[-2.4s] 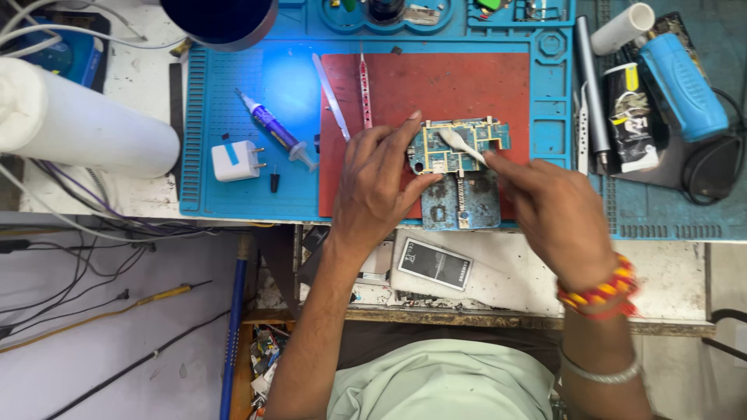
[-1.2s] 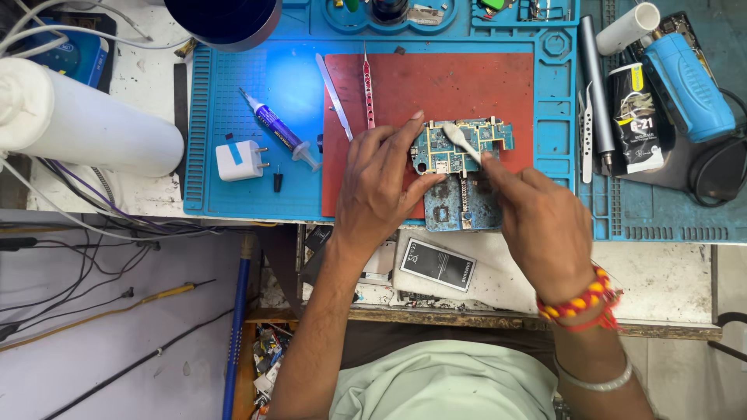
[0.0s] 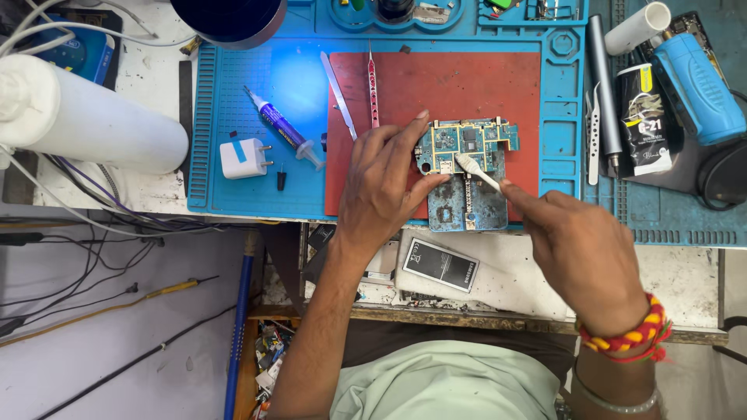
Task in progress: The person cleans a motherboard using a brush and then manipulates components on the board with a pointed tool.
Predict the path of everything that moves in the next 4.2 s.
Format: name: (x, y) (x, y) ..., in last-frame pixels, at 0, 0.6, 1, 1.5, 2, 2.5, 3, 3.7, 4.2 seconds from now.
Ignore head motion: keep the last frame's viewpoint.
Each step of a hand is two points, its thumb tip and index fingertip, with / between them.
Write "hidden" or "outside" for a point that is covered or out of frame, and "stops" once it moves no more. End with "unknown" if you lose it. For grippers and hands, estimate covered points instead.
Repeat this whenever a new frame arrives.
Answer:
white and orange toothbrush: (484, 176) (475, 167) (479, 172) (480, 170) (483, 172) (493, 172) (488, 165) (504, 167) (489, 164)
right hand: (530, 219)/(504, 186) (518, 209)/(493, 173) (529, 212)/(501, 179) (529, 210)/(501, 176) (529, 206)/(506, 176) (543, 196)/(516, 171) (547, 190)/(513, 166) (551, 183)/(521, 159) (547, 183)/(516, 163)

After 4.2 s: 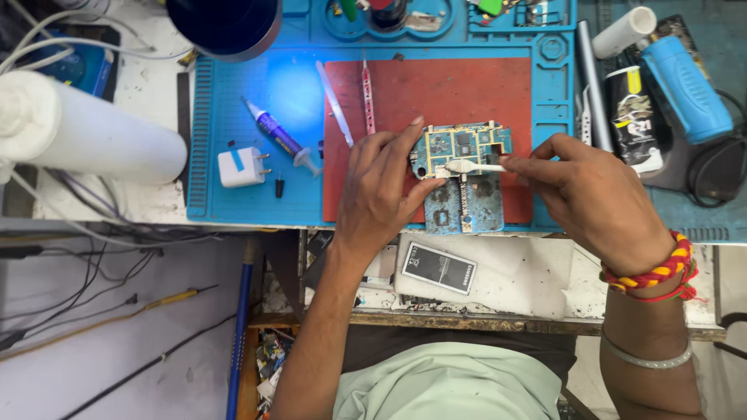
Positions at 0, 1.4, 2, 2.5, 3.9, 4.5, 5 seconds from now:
white and orange toothbrush: (483, 167) (498, 173) (504, 166) (489, 162) (490, 166) (481, 166) (489, 167)
left hand: (441, 186)/(417, 118) outside/(544, 349) outside/(567, 417) outside/(549, 387) (444, 187)/(419, 102) stops
right hand: (540, 184)/(509, 165) (541, 190)/(523, 170) (544, 186)/(528, 165) (537, 181)/(509, 160) stops

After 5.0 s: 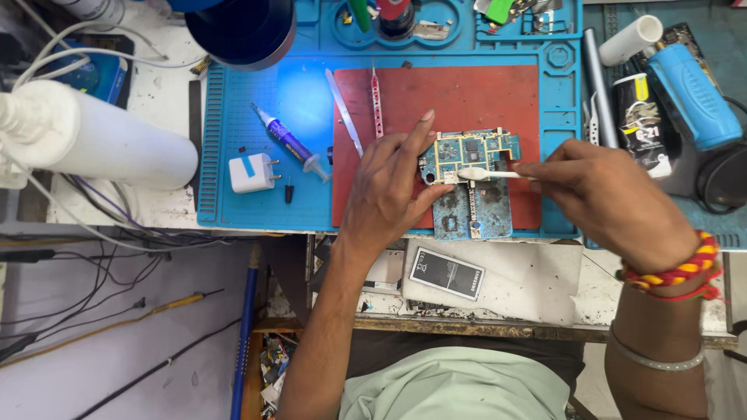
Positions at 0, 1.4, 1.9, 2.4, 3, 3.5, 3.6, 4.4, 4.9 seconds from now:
white and orange toothbrush: (496, 174) (486, 177) (483, 175) (517, 159) (478, 176) (492, 186) (488, 185) (494, 162) (499, 161)
right hand: (546, 189)/(516, 169) (528, 201)/(511, 178) (526, 200)/(507, 176) (537, 199)/(535, 164) (509, 217)/(493, 184) (534, 231)/(512, 194) (529, 225)/(507, 190) (543, 213)/(507, 166) (545, 209)/(510, 167)

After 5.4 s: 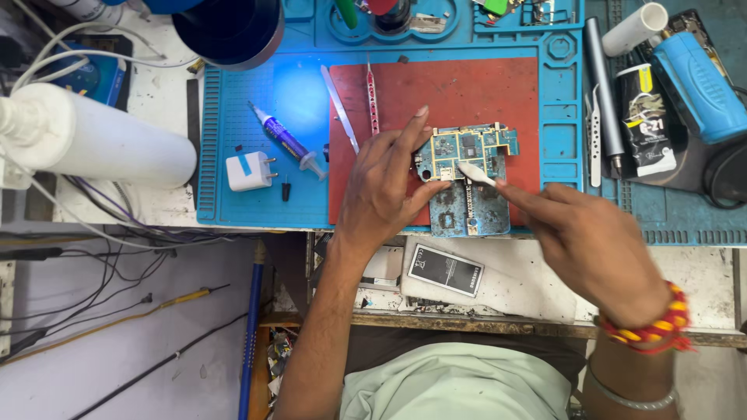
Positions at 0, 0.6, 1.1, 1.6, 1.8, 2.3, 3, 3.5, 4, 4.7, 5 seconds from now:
right hand: (537, 221)/(497, 185) (527, 212)/(493, 181) (545, 213)/(506, 178) (528, 215)/(489, 181) (539, 218)/(495, 184) (538, 220)/(495, 187) (545, 214)/(505, 183) (528, 212)/(488, 179) (543, 219)/(497, 182) (551, 208)/(513, 180) (545, 210)/(499, 179)

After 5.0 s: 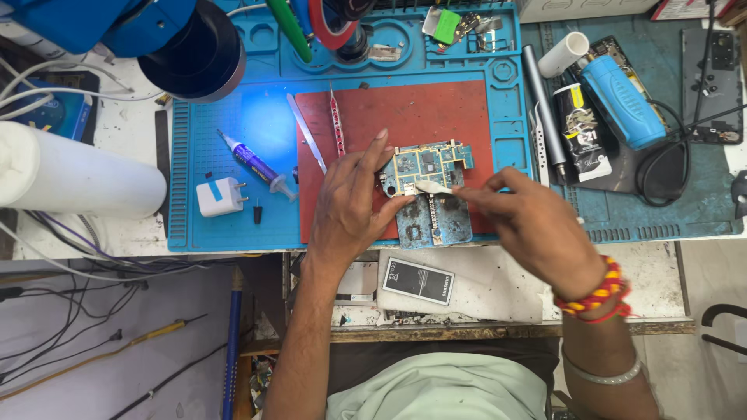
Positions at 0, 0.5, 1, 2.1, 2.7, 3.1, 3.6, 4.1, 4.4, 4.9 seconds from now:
white and orange toothbrush: (445, 190) (440, 182) (445, 178) (428, 170) (435, 172) (435, 180) (452, 177) (444, 181) (439, 183) (438, 178)
right hand: (500, 215)/(456, 189) (497, 199)/(453, 180) (500, 184)/(458, 173) (481, 186)/(436, 170) (489, 189)/(445, 168) (497, 200)/(448, 178) (510, 187)/(462, 173) (507, 195)/(453, 177) (501, 202)/(449, 182) (484, 204)/(446, 179)

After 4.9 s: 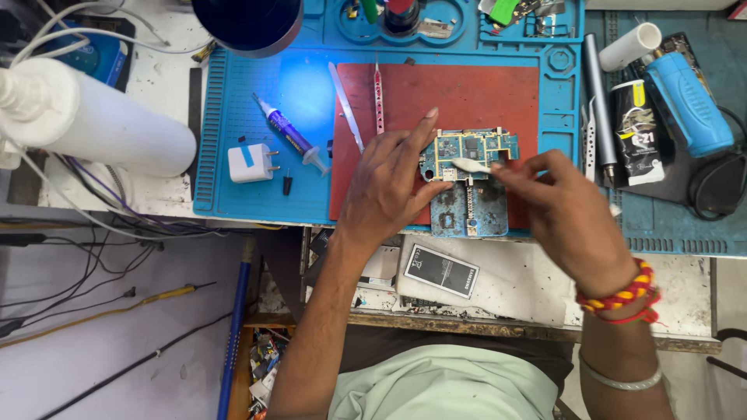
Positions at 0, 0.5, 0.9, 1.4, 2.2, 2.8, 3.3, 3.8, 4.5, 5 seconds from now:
right hand: (528, 200)/(493, 170) (498, 218)/(486, 176) (490, 220)/(486, 176) (489, 213)/(484, 170) (491, 205)/(487, 162) (493, 219)/(488, 175) (492, 222)/(483, 178) (489, 219)/(482, 178) (492, 210)/(491, 168) (505, 232)/(498, 184)

